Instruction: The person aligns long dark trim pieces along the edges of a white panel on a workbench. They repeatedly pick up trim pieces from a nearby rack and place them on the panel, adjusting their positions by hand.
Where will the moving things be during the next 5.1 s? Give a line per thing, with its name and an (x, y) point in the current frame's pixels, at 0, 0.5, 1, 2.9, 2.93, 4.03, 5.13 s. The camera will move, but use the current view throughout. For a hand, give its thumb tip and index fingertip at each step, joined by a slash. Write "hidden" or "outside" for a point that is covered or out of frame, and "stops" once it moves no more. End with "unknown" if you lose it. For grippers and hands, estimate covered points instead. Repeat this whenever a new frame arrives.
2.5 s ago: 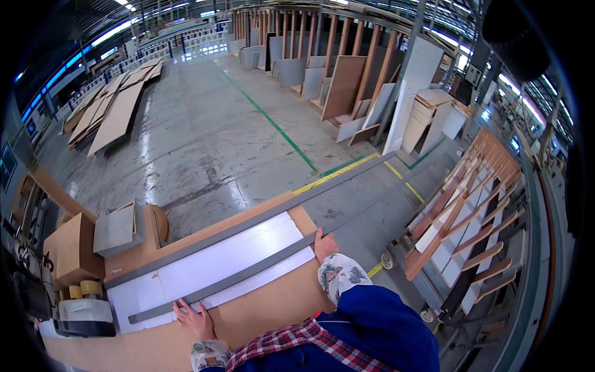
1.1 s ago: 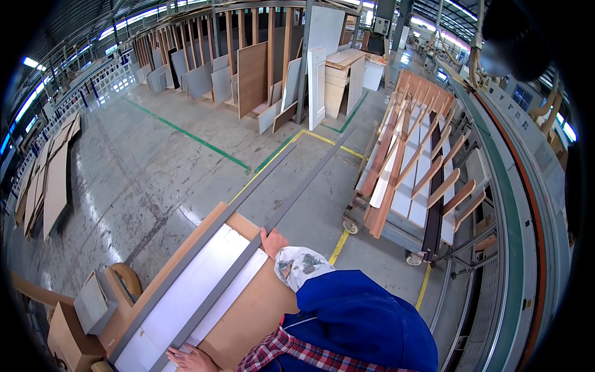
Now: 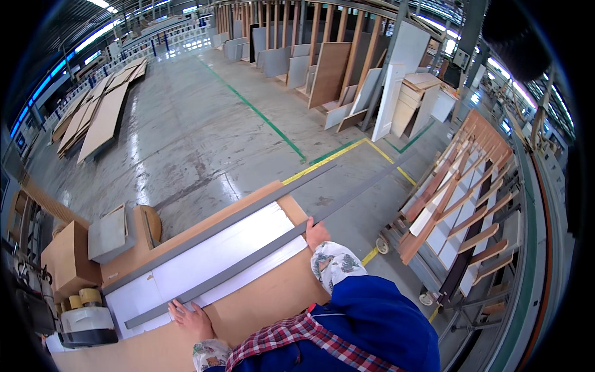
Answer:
long grey trim strip: (284, 239) (278, 243) (278, 243) (287, 236) (287, 236) (261, 251) (279, 238)
left hand: (191, 306)/(173, 302) (192, 306)/(174, 301) (193, 306)/(174, 301) (190, 306)/(175, 302) (190, 306)/(175, 302) (195, 303)/(179, 299) (193, 282)/(176, 280)
right hand: (311, 218)/(318, 227) (311, 218)/(318, 225) (312, 218)/(319, 226) (311, 219)/(319, 228) (310, 219)/(318, 228) (314, 214)/(323, 222) (325, 211)/(322, 212)

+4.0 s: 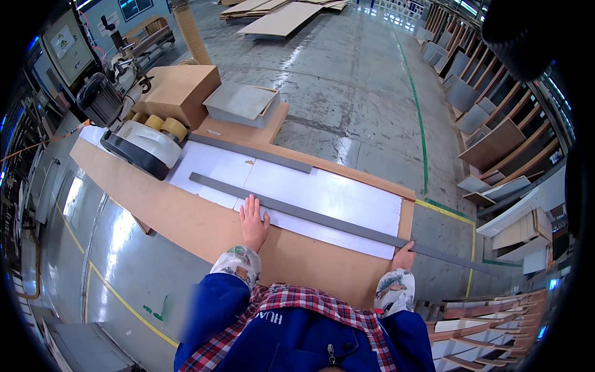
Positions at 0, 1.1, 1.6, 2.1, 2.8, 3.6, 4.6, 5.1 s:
long grey trim strip: (349, 227) (368, 231) (360, 223) (361, 215) (353, 197) (349, 190) (475, 269) (475, 269)
left hand: (265, 214)/(256, 200) (280, 198)/(268, 184) (293, 195)/(284, 180) (300, 193)/(289, 180) (281, 166)/(262, 157) (278, 162)/(262, 154) (287, 172)/(287, 160) (355, 325)/(363, 319)
right hand: (412, 242)/(408, 253) (417, 247)/(413, 245) (432, 258)/(437, 258) (440, 242)/(440, 242) (433, 214)/(430, 214) (406, 201)/(402, 200) (340, 344)/(339, 344) outside

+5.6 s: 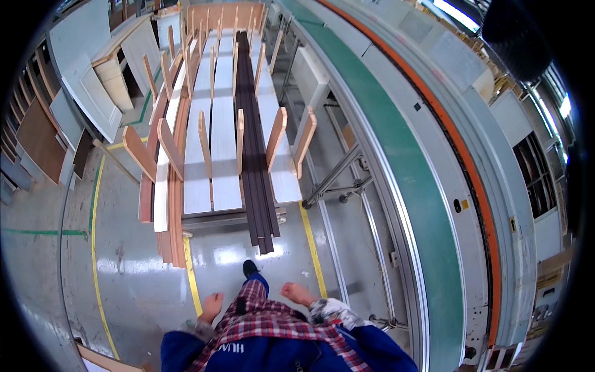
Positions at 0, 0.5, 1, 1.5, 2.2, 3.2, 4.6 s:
bundle of dark trim strips: (250, 130) (251, 147) (254, 150) (254, 145) (255, 138) (278, 210) (148, 322)
left hand: (221, 294)/(220, 297) (258, 229)/(244, 234) (262, 224)/(268, 231) (266, 222)/(268, 222) (288, 284)/(285, 275) (307, 358)/(301, 350) outside
right hand: (281, 293)/(285, 291) (287, 249)/(292, 249) (270, 230)/(269, 231) (271, 233)/(274, 234) (281, 189)/(272, 209) (285, 283)/(278, 303) (134, 313)/(130, 322)

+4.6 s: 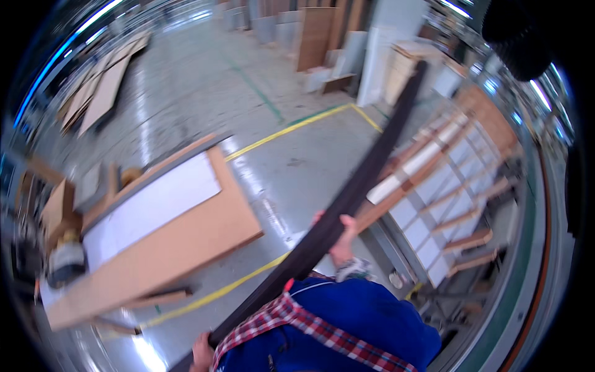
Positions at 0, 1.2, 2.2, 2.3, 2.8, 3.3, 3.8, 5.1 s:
bundle of dark trim strips: (330, 228) (189, 238) (150, 247) (147, 247) (137, 247) stops
long dark trim strip: hidden hidden hidden hidden (142, 224) (168, 218) (172, 209) (181, 185)
left hand: (220, 342)/(209, 329) (111, 296)/(104, 279) (113, 283)/(105, 273) (112, 282)/(104, 273) (121, 268)/(111, 259) (165, 224)/(156, 217) (142, 231)/(129, 225) (153, 196)/(140, 195)
right hand: (345, 216)/(324, 212) (180, 238)/(173, 235) (179, 243)/(174, 231) (183, 239)/(178, 229) (225, 186)/(221, 175) (268, 153)/(270, 160) (291, 144)/(288, 147) (303, 140)/(303, 142)

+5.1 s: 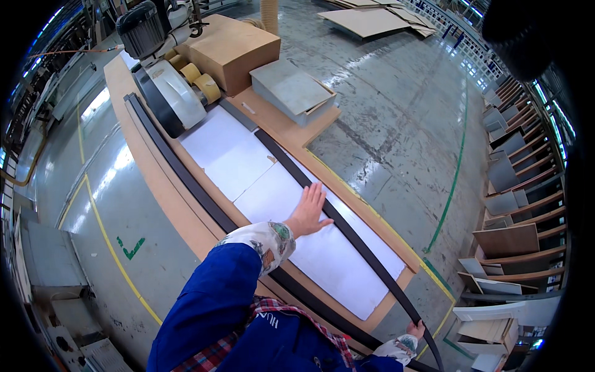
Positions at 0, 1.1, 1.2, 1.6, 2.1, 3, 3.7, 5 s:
bundle of dark trim strips: (260, 260) (260, 260) (260, 260) (260, 260) (260, 260) (278, 262) (285, 266) (285, 266)
long dark trim strip: (353, 238) (346, 213) (347, 213) (349, 214) (352, 210) (362, 210) stops
left hand: (331, 220)/(322, 193) (319, 186)/(306, 160) (320, 186)/(307, 161) unknown
right hand: (419, 318)/(417, 317) (421, 280)/(418, 277) (418, 277)/(416, 274) (409, 264)/(408, 262) (389, 252)/(385, 261) (296, 303)/(301, 291) (317, 278)/(322, 280) (320, 276)/(324, 285)

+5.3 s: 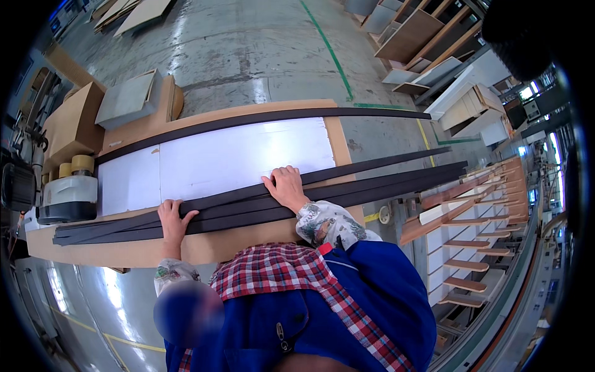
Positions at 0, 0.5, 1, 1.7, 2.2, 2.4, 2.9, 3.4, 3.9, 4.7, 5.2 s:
long dark trim strip: (260, 190) (258, 188) (240, 193) (238, 194) (238, 192) (239, 193) (239, 193) (236, 187) (246, 174) (267, 169) (268, 167)
left hand: (194, 210)/(179, 201) (218, 204)/(201, 198) (221, 204)/(203, 196) (225, 204)/(207, 198) (225, 203)/(207, 196) (225, 204)/(207, 197) (225, 203)/(206, 196) (221, 200)/(201, 191) (229, 194)/(220, 177) (240, 188)/(244, 169) (211, 186)/(195, 175)
right hand: (264, 179)/(274, 180) (265, 176)/(273, 179) (266, 176)/(276, 180) (271, 175)/(280, 179) (271, 174)/(281, 178) (271, 174)/(280, 178) (272, 174)/(280, 178) (281, 166)/(290, 170) (330, 147)/(359, 140) (363, 139)/(361, 149) (367, 138)/(360, 144)

